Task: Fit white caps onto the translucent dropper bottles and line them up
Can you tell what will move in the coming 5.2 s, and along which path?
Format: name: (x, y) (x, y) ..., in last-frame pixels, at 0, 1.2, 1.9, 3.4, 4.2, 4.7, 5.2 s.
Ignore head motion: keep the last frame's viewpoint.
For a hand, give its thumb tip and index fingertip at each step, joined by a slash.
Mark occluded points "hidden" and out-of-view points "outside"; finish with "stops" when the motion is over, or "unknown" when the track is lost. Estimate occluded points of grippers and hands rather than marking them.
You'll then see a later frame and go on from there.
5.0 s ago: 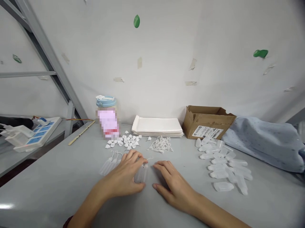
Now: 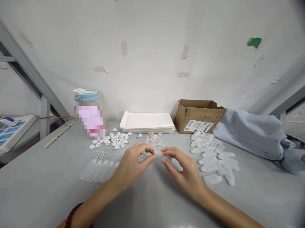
translucent dropper bottle: (164, 157) (161, 156) (160, 164) (142, 174) (138, 176) (138, 171) (139, 176)
white cap with thin nozzle: (155, 153) (153, 150) (158, 153) (144, 162) (140, 165) (140, 160) (141, 165)
left hand: (154, 154)/(156, 155) (150, 153)/(156, 153) (161, 167)/(160, 155) (138, 183)/(145, 170) (134, 184)/(139, 172) (135, 179)/(141, 166) (134, 183)/(140, 172)
right hand: (166, 161)/(163, 156) (165, 161)/(160, 151) (163, 160)/(157, 154) (146, 193)/(146, 162) (141, 202)/(141, 172) (143, 198)/(143, 167) (140, 205)/(140, 172)

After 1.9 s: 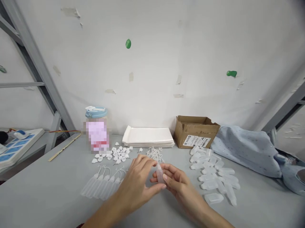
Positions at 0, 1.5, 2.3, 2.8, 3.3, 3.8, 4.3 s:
translucent dropper bottle: (160, 175) (143, 187) (139, 189) (139, 185) (139, 190) stops
white cap with thin nozzle: (158, 165) (145, 175) (141, 178) (141, 173) (142, 179) stops
left hand: (161, 180)/(160, 168) (139, 197)/(145, 183) (134, 199)/(139, 186) (136, 193)/(142, 179) (134, 197)/(141, 186) (136, 198)/(141, 183) (137, 198)/(138, 184)
right hand: (162, 172)/(157, 166) (146, 208)/(146, 175) (141, 218)/(141, 186) (143, 214)/(144, 181) (140, 221)/(140, 186) (141, 221)/(141, 186) (141, 218)/(140, 186)

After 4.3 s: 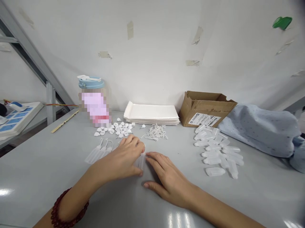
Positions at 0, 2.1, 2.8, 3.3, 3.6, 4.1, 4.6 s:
translucent dropper bottle: hidden (197, 135) (193, 132) (176, 142) (170, 149) (171, 150) (172, 152)
white cap with thin nozzle: hidden hidden (154, 133) (155, 132) (161, 141) (164, 143) (168, 145)
left hand: (140, 170)/(142, 158) (152, 132)/(151, 135) (155, 135)/(153, 139) (155, 130)/(154, 134) (159, 139)/(160, 145) (162, 144)/(164, 148) (161, 139)/(158, 147)
right hand: (145, 186)/(143, 159) (208, 138)/(193, 135) (203, 136)/(191, 129) (181, 146)/(176, 137) (175, 155)/(169, 144) (174, 155)/(168, 140) (174, 156)/(169, 144)

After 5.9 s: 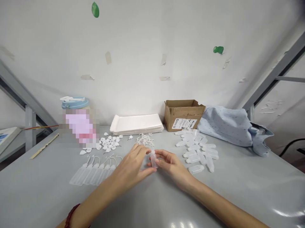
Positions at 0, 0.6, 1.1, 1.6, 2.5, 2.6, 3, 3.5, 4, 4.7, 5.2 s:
translucent dropper bottle: (153, 160) (150, 166) (138, 171) (135, 171) stops
white cap with thin nozzle: (152, 151) (149, 157) (140, 162) (137, 162) stops
white cap with thin nozzle: hidden hidden hidden hidden hidden hidden hidden (137, 143) (140, 131) (136, 134) (142, 141)
left hand: (152, 167)/(152, 157) (148, 171)/(148, 164) (136, 177)/(138, 168) (132, 177)/(135, 167) (128, 147)/(128, 153) (127, 146)/(129, 151) (134, 144)/(133, 148) (137, 144)/(135, 140) (136, 132)/(134, 135) (135, 135)/(136, 137) (142, 144)/(143, 141)
right hand: (154, 159)/(151, 155) (150, 164)/(146, 161) (140, 178)/(140, 169) (138, 178)/(139, 167) (151, 169)/(150, 158) (160, 158)/(160, 151) (177, 146)/(175, 142) (179, 145)/(176, 141) (181, 144)/(177, 141) (182, 145)/(179, 147) (180, 144)/(173, 144)

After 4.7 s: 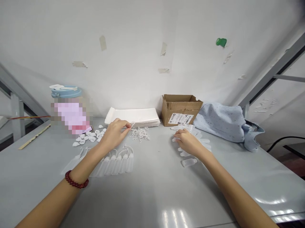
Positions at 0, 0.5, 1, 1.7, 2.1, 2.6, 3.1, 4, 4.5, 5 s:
translucent dropper bottle: (175, 139) (170, 136) (157, 146) (151, 153) (152, 152) (151, 153) (149, 156) (137, 164) stops
white cap with thin nozzle: (132, 127) (137, 133) (145, 145) (146, 147) (149, 146) (150, 145) (149, 148) (138, 154) stops
left hand: (130, 128)/(131, 130) (137, 137)/(138, 133) (143, 147)/(145, 146) (144, 146)/(146, 148) (145, 151)/(150, 149) (146, 152)/(151, 155) (145, 156)/(151, 149) (133, 168)/(137, 160) (130, 168)/(135, 160) (128, 167)/(136, 160)
right hand: (177, 139)/(174, 141) (175, 138)/(168, 138) (159, 150)/(151, 143) (152, 157)/(146, 148) (151, 156)/(149, 147) (148, 155)/(150, 146) (146, 155)/(151, 151) (143, 166)/(138, 158) (142, 170)/(136, 157) (142, 172)/(135, 157)

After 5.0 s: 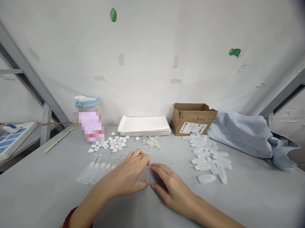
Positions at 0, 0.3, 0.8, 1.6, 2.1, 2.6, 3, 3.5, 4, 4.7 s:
translucent dropper bottle: hidden hidden hidden hidden hidden (196, 154) (195, 155) (180, 159) (169, 167) (167, 173)
white cap with thin nozzle: hidden hidden hidden hidden (151, 142) (147, 136) (144, 139) (151, 147) (161, 163) (164, 163)
left hand: (141, 180)/(148, 172) (141, 180)/(148, 172) (142, 157)/(141, 159) (157, 150)/(154, 150) (152, 146)/(154, 141) (143, 138)/(146, 135) (144, 137)/(143, 139) (151, 146)/(152, 143) (163, 159)/(166, 158) (165, 159)/(167, 165)
right hand: (155, 186)/(147, 168) (155, 187)/(148, 169) (169, 167)/(162, 156) (199, 156)/(189, 156) (204, 161)/(195, 160) (204, 162)/(193, 159) (204, 161)/(193, 159) (177, 160)/(172, 155) (167, 169)/(163, 160) (163, 171)/(162, 162)

